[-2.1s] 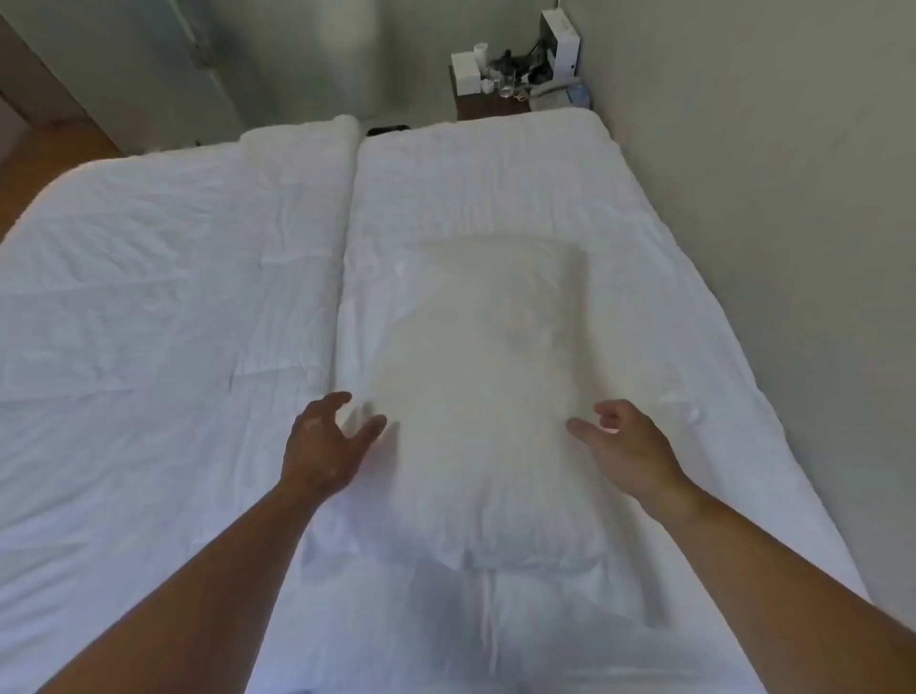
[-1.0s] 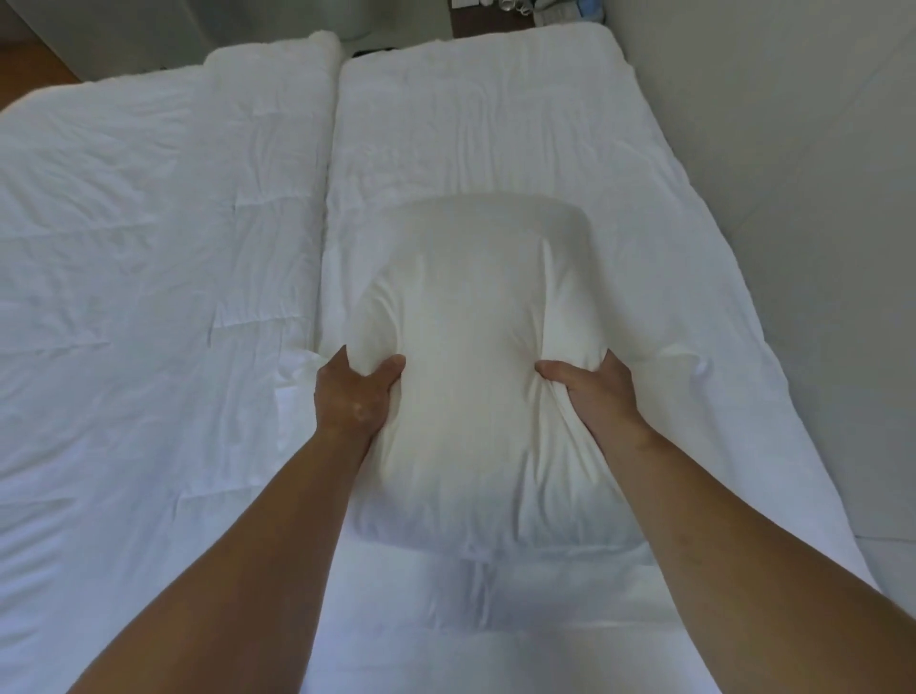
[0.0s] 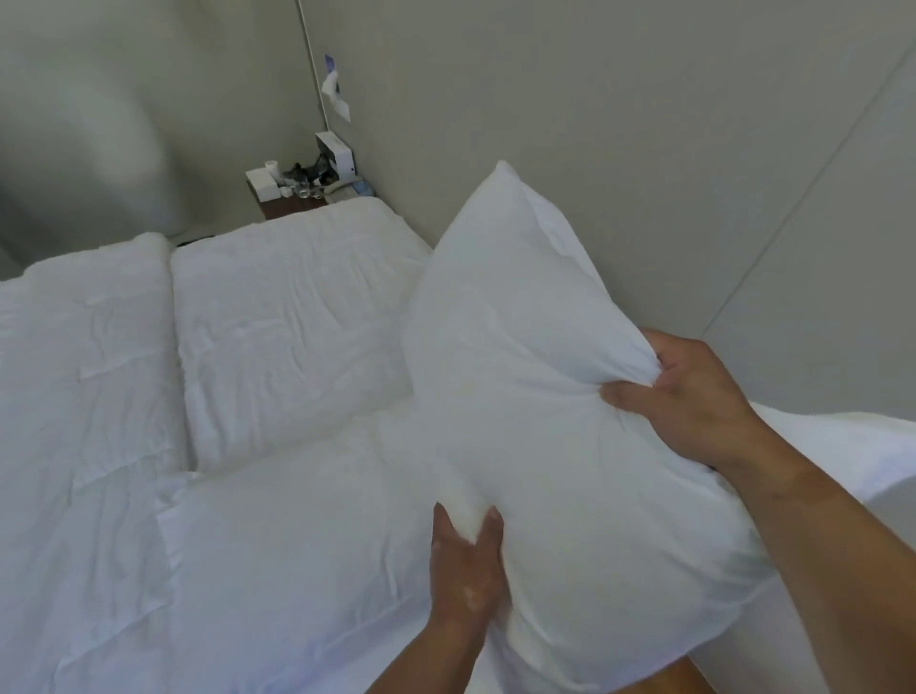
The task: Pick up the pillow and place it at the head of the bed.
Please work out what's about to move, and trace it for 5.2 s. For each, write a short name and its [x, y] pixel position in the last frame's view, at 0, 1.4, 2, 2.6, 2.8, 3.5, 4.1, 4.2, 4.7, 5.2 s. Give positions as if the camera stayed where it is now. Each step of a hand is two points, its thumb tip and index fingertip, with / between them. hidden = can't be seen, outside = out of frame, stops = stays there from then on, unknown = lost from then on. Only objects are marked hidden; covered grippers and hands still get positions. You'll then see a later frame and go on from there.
white pillow: [572, 458] [628, 427] [621, 406] [605, 410] [622, 390] [605, 378] [598, 363] [601, 361] [594, 366] [598, 375]
left hand: [495, 506]/[453, 494] [582, 445]/[549, 421] [568, 327]/[616, 304] [565, 323]/[579, 312] [572, 304]/[583, 289] [547, 308]/[574, 279] [535, 282]/[542, 270] [548, 281]/[557, 265] [548, 282]/[549, 264] [548, 288]/[559, 259]
right hand: [600, 394]/[600, 357] [689, 433]/[683, 412] [682, 443]/[683, 406] [717, 459]/[727, 445] [744, 442]/[760, 443] [695, 436]/[726, 411] [717, 422]/[741, 423] [724, 423]/[749, 417] [717, 412]/[741, 416] [710, 419]/[738, 415]

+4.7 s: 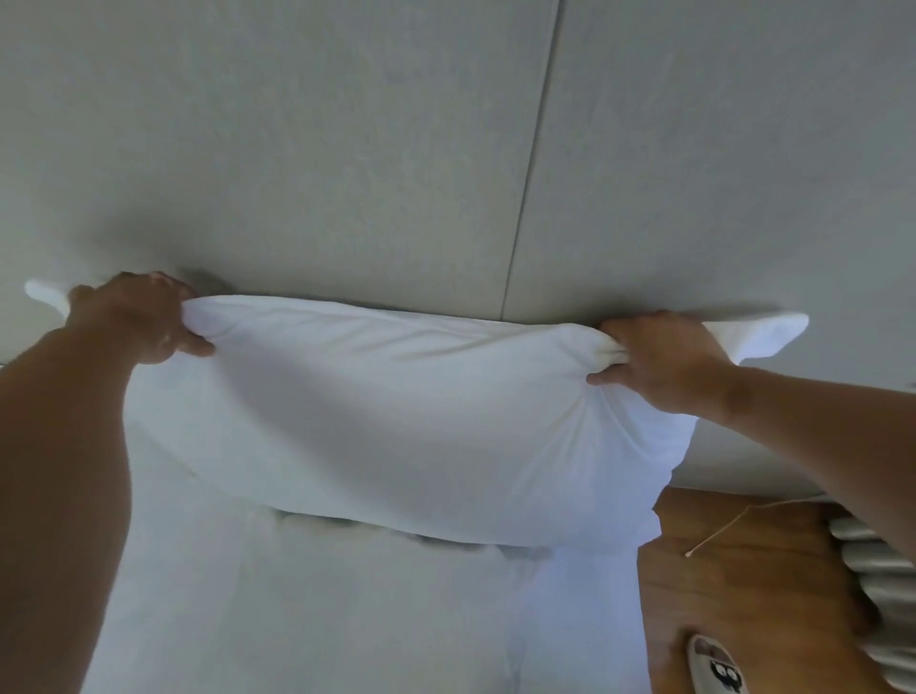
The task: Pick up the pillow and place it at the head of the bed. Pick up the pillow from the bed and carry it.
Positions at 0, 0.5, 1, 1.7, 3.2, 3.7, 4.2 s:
white pillow: [401, 418] [414, 420] [455, 419] [455, 419] hidden hidden hidden
white pillow: [351, 615] [351, 615] [351, 615] [351, 615] outside outside hidden
left hand: [223, 354]/[197, 318] [232, 361]/[207, 296] [261, 481]/[193, 437] outside outside outside unknown
right hand: [587, 375]/[612, 359] [584, 388]/[599, 352] [608, 459]/[588, 392] outside/[604, 686] outside outside unknown

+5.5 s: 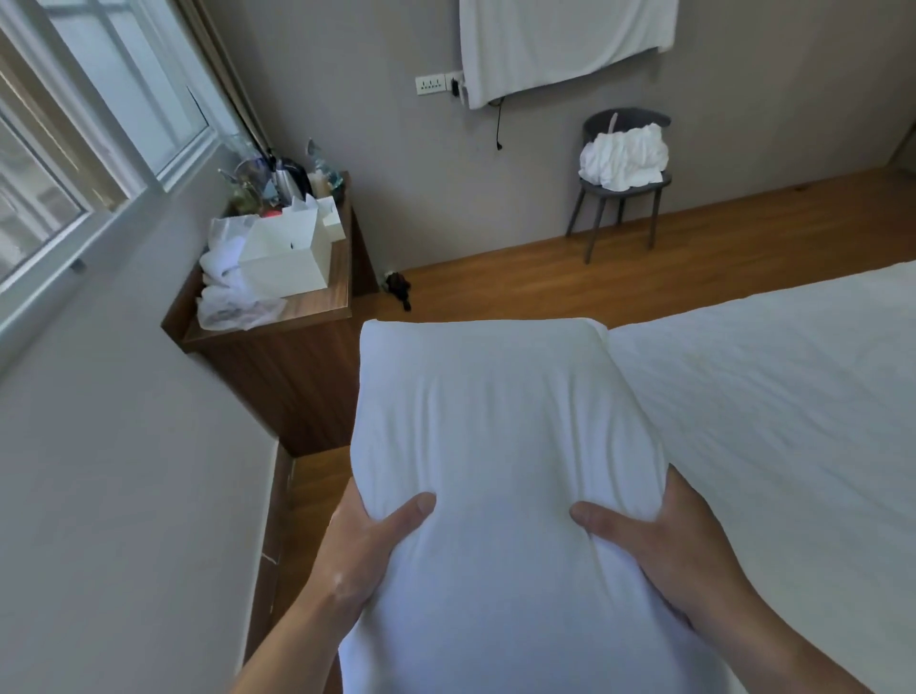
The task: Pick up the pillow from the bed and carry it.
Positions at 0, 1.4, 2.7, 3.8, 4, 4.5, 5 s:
white pillow: [508, 522] [451, 171] [650, 106] [886, 57] outside outside outside
left hand: [436, 503]/[405, 448] [433, 159]/[427, 162] [646, 92]/[649, 94] [887, 25]/[887, 50] outside outside outside
right hand: [574, 520]/[612, 465] [476, 176]/[503, 173] [668, 106]/[699, 107] [902, 59]/outside outside outside outside

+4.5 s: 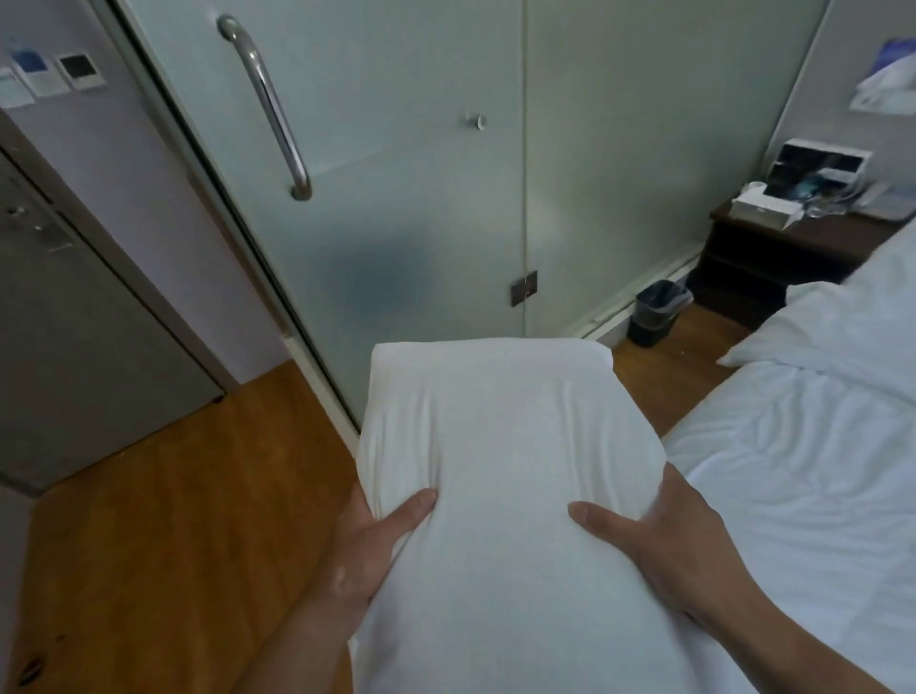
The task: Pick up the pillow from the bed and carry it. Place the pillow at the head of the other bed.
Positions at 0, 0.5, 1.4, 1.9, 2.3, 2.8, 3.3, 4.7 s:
white pillow: [508, 515] [484, 347] [630, 218] [706, 162] [795, 133] [874, 112] outside outside
left hand: [439, 485]/[393, 442] [441, 314]/[443, 315] [606, 179]/[604, 200] [689, 133]/[687, 146] [777, 105]/[770, 120] [866, 88]/[855, 102] outside outside
right hand: [572, 506]/[622, 454] [519, 351]/[584, 346] [655, 220]/[700, 242] [726, 162]/[768, 181] [820, 130]/[854, 152] [909, 106]/outside outside outside

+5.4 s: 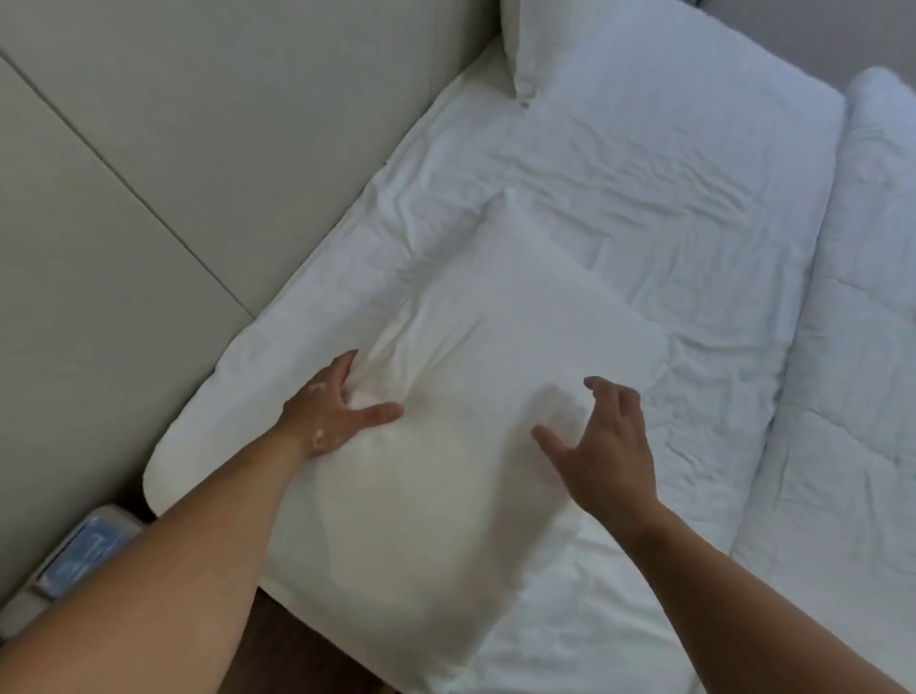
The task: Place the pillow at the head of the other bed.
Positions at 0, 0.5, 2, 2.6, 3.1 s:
white pillow: [465, 436] [419, 432] [240, 297] [221, 285] [236, 274]
left hand: [403, 405]/[355, 351] [348, 470]/[308, 387] [114, 376]/[63, 316] [92, 336]/[50, 304] [124, 313]/[72, 297]
right hand: [532, 431]/[585, 383] [481, 320]/[420, 257] [360, 174]/[336, 126] [330, 128]/[297, 96] [354, 130]/[298, 60]

